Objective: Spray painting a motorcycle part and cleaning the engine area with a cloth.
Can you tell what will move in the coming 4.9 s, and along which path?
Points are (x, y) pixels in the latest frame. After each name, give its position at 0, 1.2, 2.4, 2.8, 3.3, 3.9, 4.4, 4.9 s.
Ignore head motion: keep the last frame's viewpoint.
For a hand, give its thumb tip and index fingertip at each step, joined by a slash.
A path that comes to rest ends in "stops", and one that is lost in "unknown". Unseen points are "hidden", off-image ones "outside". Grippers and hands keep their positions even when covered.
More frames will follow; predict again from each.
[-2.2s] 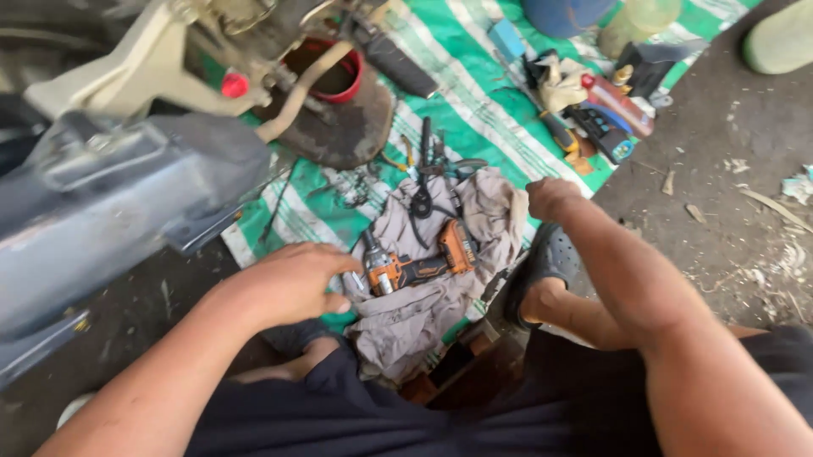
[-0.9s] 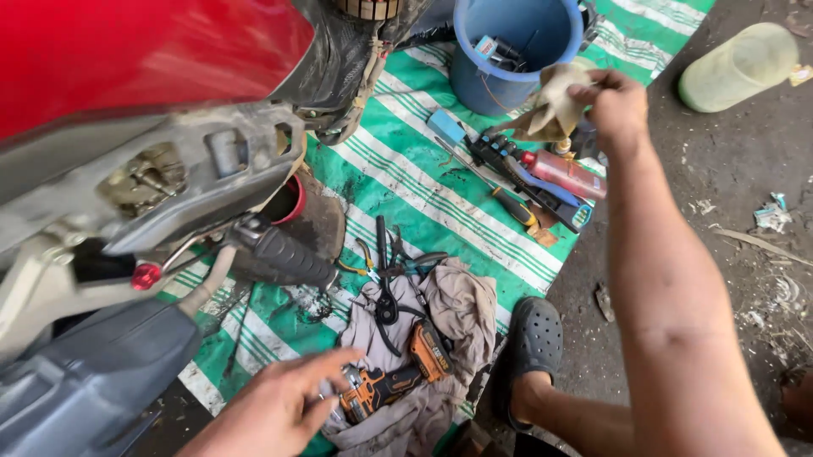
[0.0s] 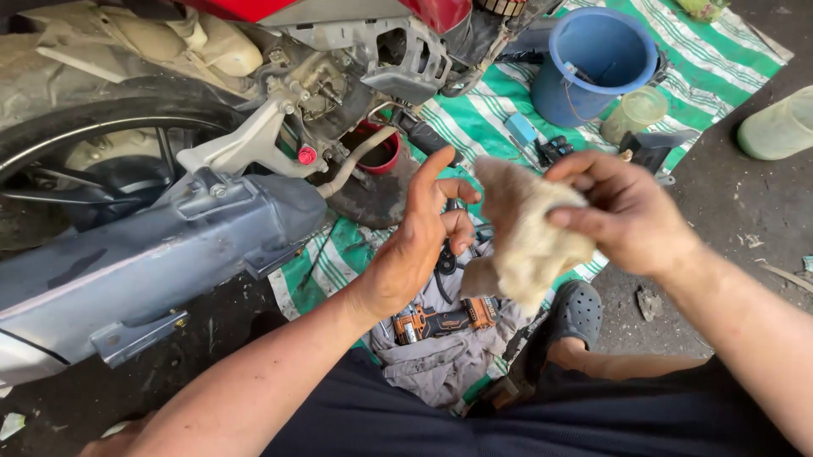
beige cleaning cloth: (527, 235) (499, 287) (539, 227) (531, 218) (527, 248) (546, 235) stops
left hand: (409, 228)/(453, 153) (431, 270)/(499, 141) (370, 167)/(452, 138) (383, 174)/(473, 153) (418, 249)/(493, 160) (368, 184)/(485, 157) (471, 229)/(481, 176) (470, 218)/(488, 179)
right hand: (554, 223)/(544, 186) (506, 240)/(529, 234) (564, 202)/(578, 200) (542, 217)/(563, 187) (522, 216)/(515, 203) (574, 199)/(545, 169) (567, 217)/(544, 180) (572, 218)/(548, 183)

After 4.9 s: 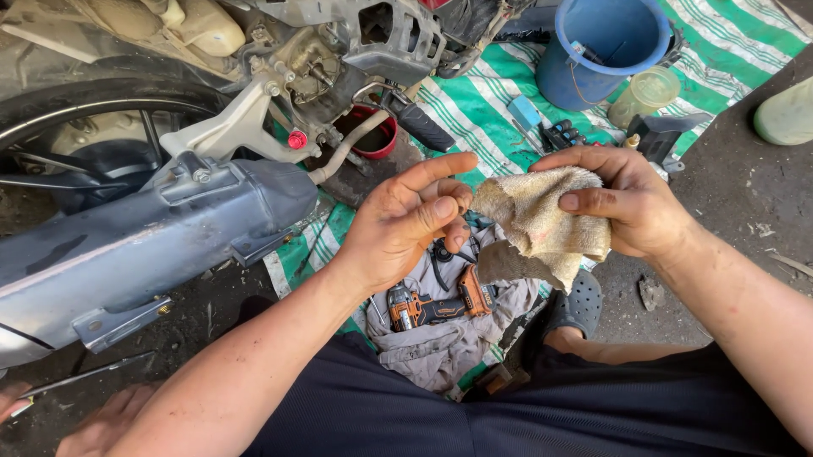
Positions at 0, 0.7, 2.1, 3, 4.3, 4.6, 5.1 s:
beige cleaning cloth: (540, 225) (543, 222) (507, 232) (424, 233) (338, 116) (344, 109) (337, 113)
left hand: (451, 204)/(472, 163) (454, 205)/(466, 159) (485, 225)/(478, 218) (393, 290)/(386, 261) (400, 318)/(417, 295) (394, 327)/(400, 311) (393, 320)/(406, 311)
right hand: (562, 204)/(539, 168) (566, 204)/(541, 165) (500, 245)/(532, 232) (431, 192)/(429, 185) (309, 125)/(317, 109) (329, 120)/(337, 98) (326, 125)/(333, 109)

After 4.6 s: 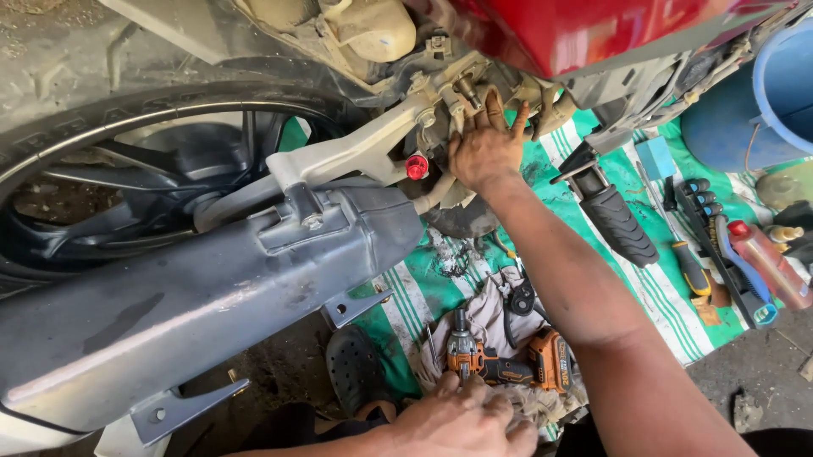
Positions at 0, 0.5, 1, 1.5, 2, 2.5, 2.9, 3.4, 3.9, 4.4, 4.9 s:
beige cleaning cloth: (473, 121) (461, 122) (505, 127) (589, 326) (587, 387) (501, 250) (500, 110) (467, 123) (470, 123) (500, 115) (489, 86)
left hand: outside/(510, 425) outside/(523, 435) outside/(539, 414) (553, 390)/(557, 345) (599, 386)/(581, 357) outside/(535, 380) outside/(540, 443) outside/(549, 433) outside/(545, 429) outside/(546, 436) outside/(551, 433)
right hand: (452, 132)/(465, 103) (445, 136)/(454, 113) (512, 153)/(507, 151) (635, 303)/(601, 276) (662, 380)/(572, 313) (532, 237)/(531, 231) (497, 110)/(497, 120) (507, 70)/(484, 61) (467, 90)/(475, 118) (560, 91)/(529, 73) (466, 102)/(482, 124)

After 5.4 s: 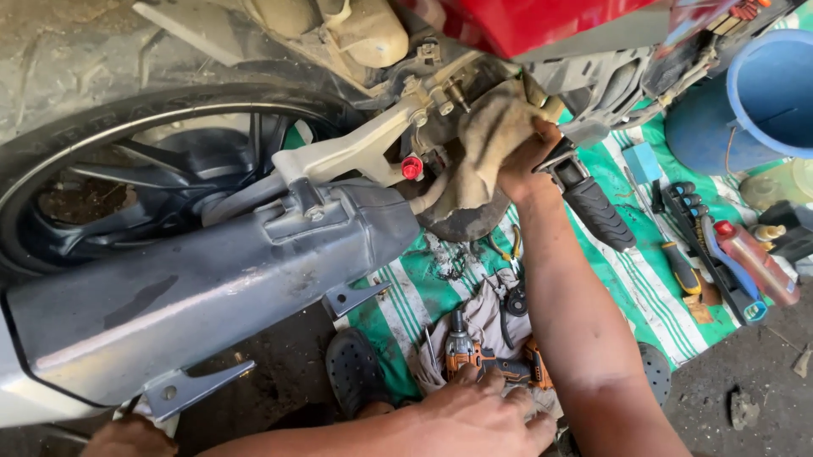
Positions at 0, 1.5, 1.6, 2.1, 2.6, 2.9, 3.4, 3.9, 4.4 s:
beige cleaning cloth: (489, 142) (476, 150) (465, 148) (462, 107) (460, 153) (454, 155) (463, 148) (463, 145) (451, 160)
left hand: outside/(547, 421) (531, 450)/(551, 418) (531, 454)/(543, 424) outside/(546, 423) (515, 452)/(521, 432) (499, 442)/(519, 423) (508, 445)/(524, 430) (529, 442)/(531, 416) (529, 439)/(538, 422)
right hand: (530, 121)/(495, 104) (495, 107)/(498, 116) (474, 84)/(473, 85) (453, 131)/(446, 124) (456, 155)/(456, 127) (426, 145)/(432, 124) (445, 168)/(423, 125) (460, 160)/(448, 129) (442, 169)/(408, 125)

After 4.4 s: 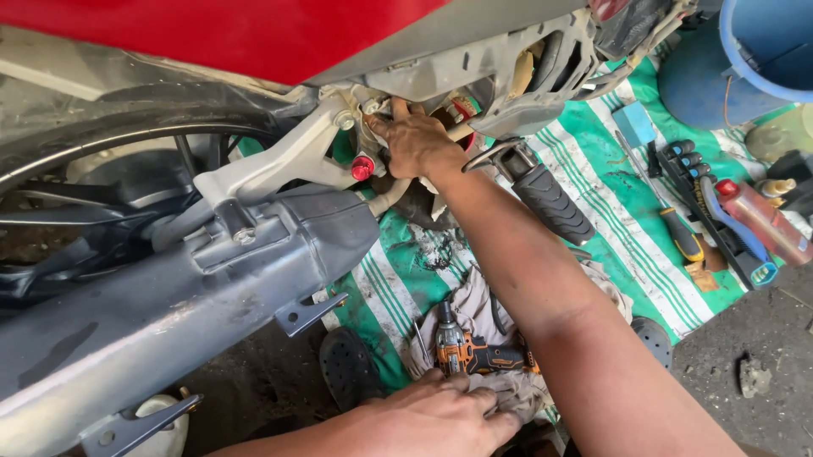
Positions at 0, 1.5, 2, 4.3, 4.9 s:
beige cleaning cloth: (413, 146) (420, 177) (436, 172) hidden outside
left hand: (490, 443)/(506, 420) outside/(536, 452) outside/(525, 440) (610, 209)/(585, 187) (593, 235)/(567, 203)
right hand: (402, 157)/(363, 113) (406, 151)/(393, 102) (449, 163)/(451, 134) unknown

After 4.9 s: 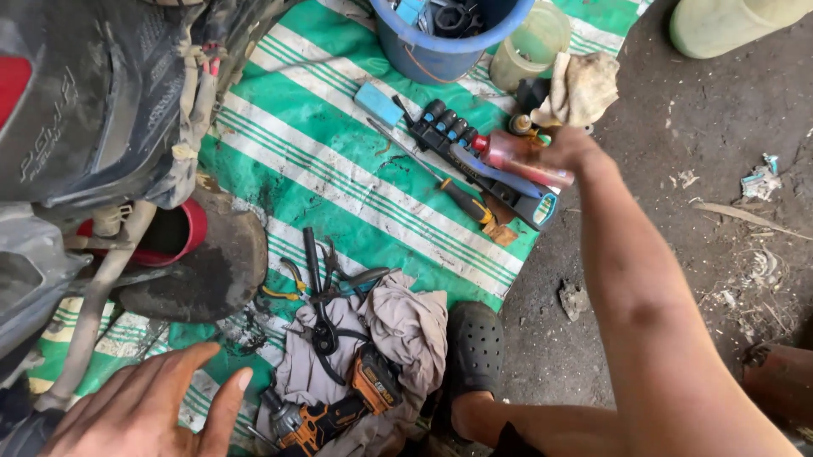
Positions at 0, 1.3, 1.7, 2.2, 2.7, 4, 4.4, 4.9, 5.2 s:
red-capped plastic bottle: (523, 157) (440, 217) stops
small piece of sandpaper: hidden (519, 147) (519, 147) (519, 147) (532, 130) outside outside outside outside
left hand: (248, 379)/(215, 347) (251, 365)/(225, 345) (262, 384)/(232, 361) (267, 366)/(239, 343) (265, 366)/(234, 343) outside outside outside outside
right hand: (524, 162)/(548, 148) (530, 153)/(539, 151) (521, 156)/(534, 168) (511, 149)/(530, 167) (527, 141)/(532, 135) outside outside outside outside

